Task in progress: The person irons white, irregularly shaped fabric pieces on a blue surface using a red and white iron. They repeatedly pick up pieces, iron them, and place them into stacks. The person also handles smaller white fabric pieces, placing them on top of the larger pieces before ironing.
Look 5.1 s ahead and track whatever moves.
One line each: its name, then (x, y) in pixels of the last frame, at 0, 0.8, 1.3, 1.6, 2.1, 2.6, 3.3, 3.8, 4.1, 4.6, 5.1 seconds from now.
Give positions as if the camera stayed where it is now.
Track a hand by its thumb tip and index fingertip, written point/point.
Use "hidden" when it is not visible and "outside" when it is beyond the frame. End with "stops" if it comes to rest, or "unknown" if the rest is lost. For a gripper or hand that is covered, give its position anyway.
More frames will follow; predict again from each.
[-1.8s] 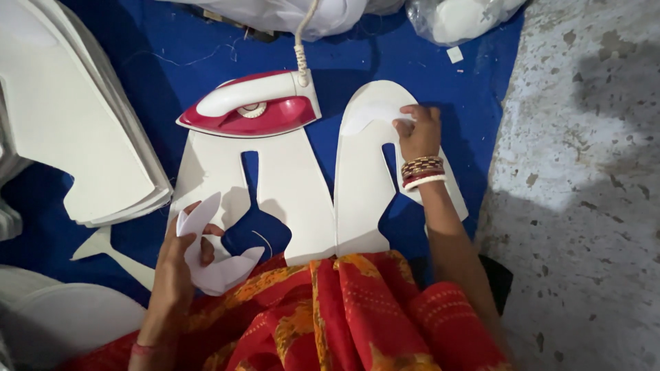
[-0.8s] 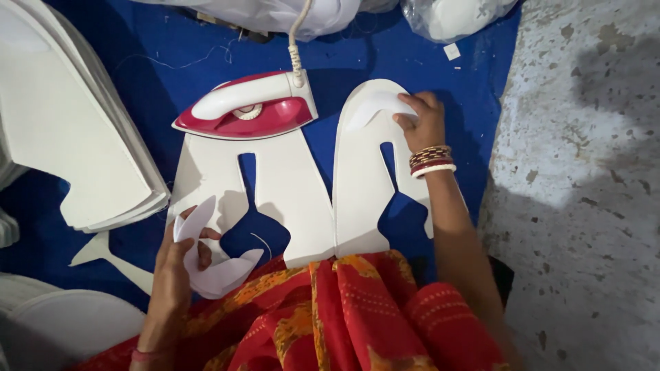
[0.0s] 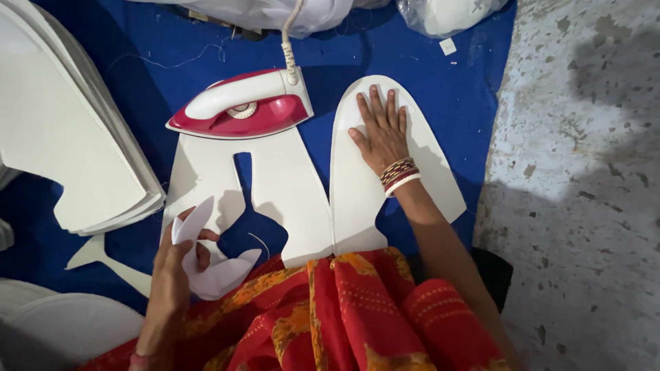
red and white iron: (242, 105) (242, 105) (242, 105) (242, 105) (231, 99) (255, 101) (260, 126) (375, 110) (374, 134) stops
bunch of small curved white fabric pieces: (206, 257) (208, 251) (208, 251) (212, 251) (202, 241) (202, 238) (206, 244) (188, 263) (124, 277) (165, 291) (165, 283)
large U-shaped white fabric piece: (265, 177) (265, 177) (265, 177) (265, 177) (265, 177) (265, 177) (265, 177) (265, 177) (265, 177) (161, 175) outside
small curved white fabric piece: (373, 100) (371, 97) (370, 98) (361, 93) (377, 94) (377, 94) (377, 94) hidden hidden hidden hidden
left hand: (186, 242)/(198, 211) (186, 236)/(201, 236) (191, 235)/(206, 242) (199, 236)/(209, 237) (193, 236)/(201, 233) (192, 233)/(201, 229) (198, 230)/(206, 228) (174, 257)/(182, 246) (99, 262)/(133, 257) (149, 280)/(158, 259) (157, 279)/(162, 267)
right hand: (350, 130)/(361, 95) (349, 130)/(359, 94) (349, 130)/(359, 95) (337, 118)/(350, 83) (182, 98)/(224, 79) (217, 94)/(260, 76) (246, 123)/(279, 101) (369, 89)/(380, 93) (325, 135)/(338, 122) (197, 212)/(205, 177) (15, 61)/(18, 43)

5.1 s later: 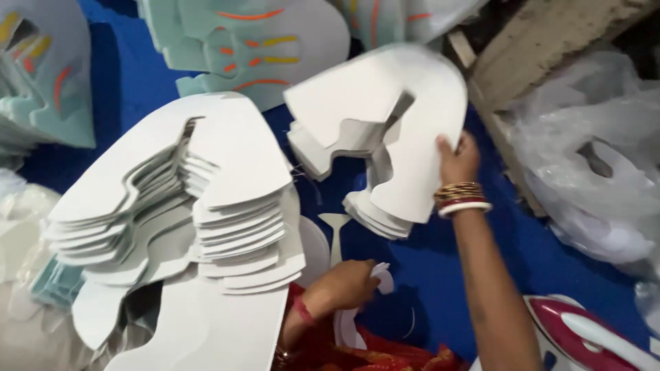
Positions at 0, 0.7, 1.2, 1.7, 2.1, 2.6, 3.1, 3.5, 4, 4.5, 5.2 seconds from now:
bunch of small curved white fabric pieces: (371, 286) (352, 306) (355, 277) (356, 261) (400, 301) (403, 317) (401, 316) (403, 316) (388, 264) (362, 250) (371, 253)
large U-shaped white fabric piece: (407, 126) (402, 139) stops
large U-shaped white fabric piece: (211, 129) (224, 124) (421, 184) (458, 292) (475, 287) stops
small curved white fabric piece: hidden hidden hidden hidden hidden hidden hidden hidden (394, 296) (479, 249) (489, 234)
left hand: (378, 282)/(373, 274) (371, 263)/(365, 261) (331, 242)/(330, 238) (358, 237)/(366, 229) (406, 280)/(406, 263) (417, 310)/(418, 294) (413, 302)/(414, 294) (416, 299)/(417, 292) (393, 281)/(403, 270) (363, 248)/(372, 242) (367, 253)/(376, 246)
right hand: (446, 136)/(451, 130) (243, 166)/(278, 124) (494, 279)/(506, 259) (471, 365)/(492, 358) (444, 311)/(457, 296) (428, 310)/(426, 291) (429, 314)/(426, 289) (433, 316)/(432, 291) (422, 310)/(429, 281) (503, 275)/(499, 270) (441, 251)/(475, 235)

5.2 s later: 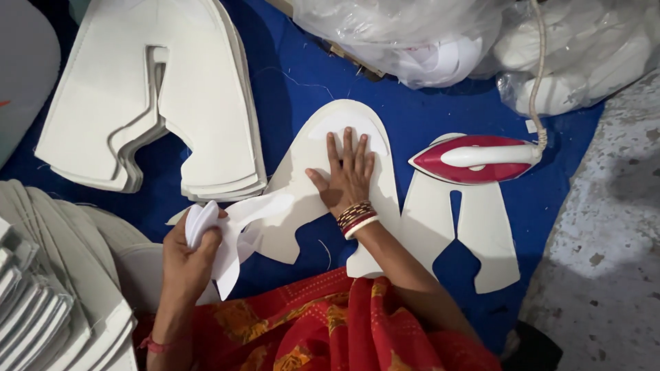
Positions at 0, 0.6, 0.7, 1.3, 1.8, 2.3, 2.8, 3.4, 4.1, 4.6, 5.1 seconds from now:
red and white iron: (476, 159) (476, 159) (476, 159) (476, 159) (467, 157) (464, 144) (473, 153) (488, 159) (465, 169) (472, 162) (468, 193)
bunch of small curved white fabric pieces: (222, 229) (225, 230) (223, 231) (225, 230) (219, 233) (212, 233) (215, 235) (219, 231) (224, 230) (226, 234) (236, 230)
left hand: (216, 232)/(223, 219) (220, 232)/(227, 219) (220, 233)/(227, 219) (221, 234)/(228, 219) (213, 231)/(222, 217) (207, 230)/(215, 218) (209, 233)/(217, 221) (214, 231)/(222, 217) (220, 228)/(228, 215) (221, 232)/(229, 219) (226, 231)/(236, 214)
right hand: (309, 169)/(330, 132) (311, 164)/(330, 127) (312, 165)/(331, 127) (313, 166)/(330, 128) (482, 136)/(498, 138) (467, 115)/(476, 130) (483, 123)/(486, 137) (508, 126)/(507, 141) (474, 145)/(476, 157) (482, 138)/(484, 148) (474, 166)/(478, 173)

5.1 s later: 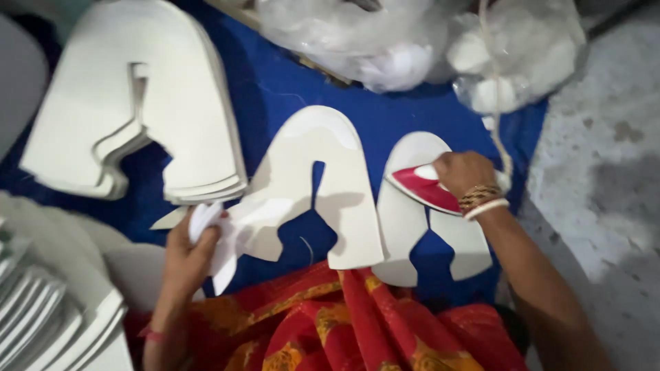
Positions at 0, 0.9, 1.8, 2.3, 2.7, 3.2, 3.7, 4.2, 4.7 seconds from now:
red and white iron: (438, 185) (331, 125) (332, 132) stops
bunch of small curved white fabric pieces: (222, 227) (221, 236) (251, 247) (254, 259) (258, 255) (270, 232) (236, 248) (258, 243) (219, 237)
large U-shaped white fabric piece: (438, 220) (438, 220) (99, 64) (172, 94) (161, 101) stops
large U-shaped white fabric piece: hidden hidden outside outside outside (193, 81) (436, 209) (438, 199) (438, 199)
left hand: (212, 228)/(222, 213) (211, 232)/(219, 220) (238, 240)/(239, 215) (248, 262)/(249, 249) (255, 251)/(256, 232) (256, 243)/(251, 222) (232, 242)/(241, 232) (262, 246)/(254, 227) (238, 233)/(236, 217)
right hand: (440, 159)/(445, 167) (354, 131)/(364, 111) outside (212, 103)/(226, 82) outside/(10, 208) (363, 171)/(374, 107) (472, 247)/(479, 241) (294, 262)/(299, 244) (397, 200)/(397, 187)

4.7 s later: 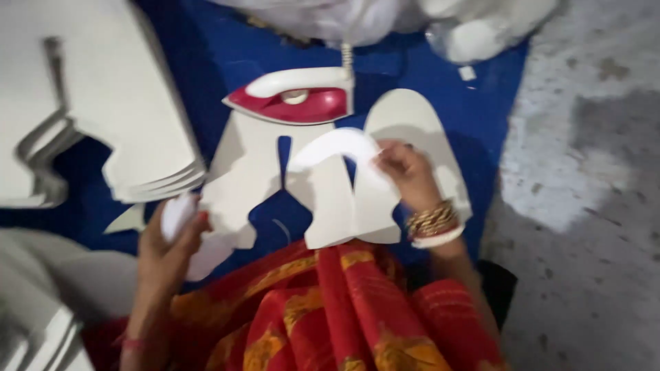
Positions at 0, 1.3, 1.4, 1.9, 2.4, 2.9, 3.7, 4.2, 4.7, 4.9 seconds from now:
red and white iron: (294, 96) (294, 96) (294, 96) (294, 96) (282, 100) (273, 92) (319, 102) (308, 90) (282, 95) (279, 107)
bunch of small curved white fabric pieces: (186, 225) (187, 221) (187, 219) (189, 222) (225, 228) (228, 223) stops
small curved white fabric piece: (342, 143) (407, 106) (407, 106) (406, 105) (392, 106) stops
left hand: (206, 218)/(203, 201) (206, 210)/(200, 199) (204, 210)/(200, 199) (205, 212)/(201, 199) (233, 231)/(222, 210) (237, 228)/(223, 207) stops
right hand: (376, 163)/(375, 149) (381, 131)/(397, 103) (381, 131)/(397, 103) (381, 131)/(397, 104) (258, 101)/(287, 81) (242, 91)/(277, 72) (288, 88)/(325, 82) (278, 81)/(314, 70) (246, 93)/(283, 78) (246, 113)/(279, 92)

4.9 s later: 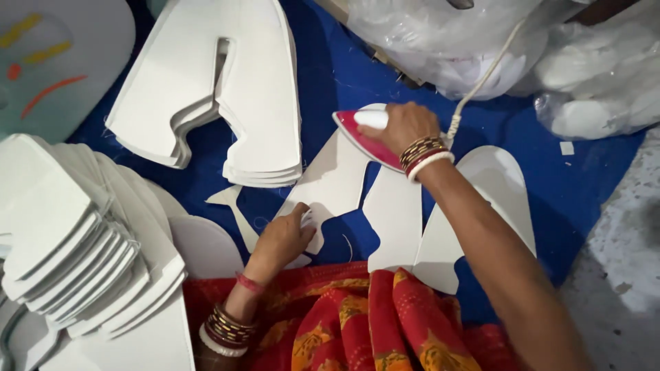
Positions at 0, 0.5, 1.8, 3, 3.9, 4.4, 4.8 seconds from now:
red and white iron: (384, 134) (400, 128) (509, 180) stops
bunch of small curved white fabric pieces: (306, 222) (304, 222) (278, 234) hidden (286, 248) (280, 246) (292, 244)
large U-shaped white fabric piece: (387, 189) (387, 189) (389, 185) (226, 95) stops
large U-shaped white fabric piece: (36, 185) (36, 185) (36, 185) outside (297, 138) (391, 206) (382, 212)
left hand: (312, 228)/(305, 206) (313, 228)/(306, 207) (274, 226)/(276, 210) (280, 228)/(271, 204) (247, 219)/(247, 197) (255, 220)/(278, 226) (290, 230)/(311, 235)
right hand: (357, 132)/(390, 121) (381, 119)/(414, 116) (394, 200)/(435, 187) (41, 205)/(78, 150) (368, 209)/(383, 166) (394, 254)/(431, 230) (298, 277)/(308, 254)

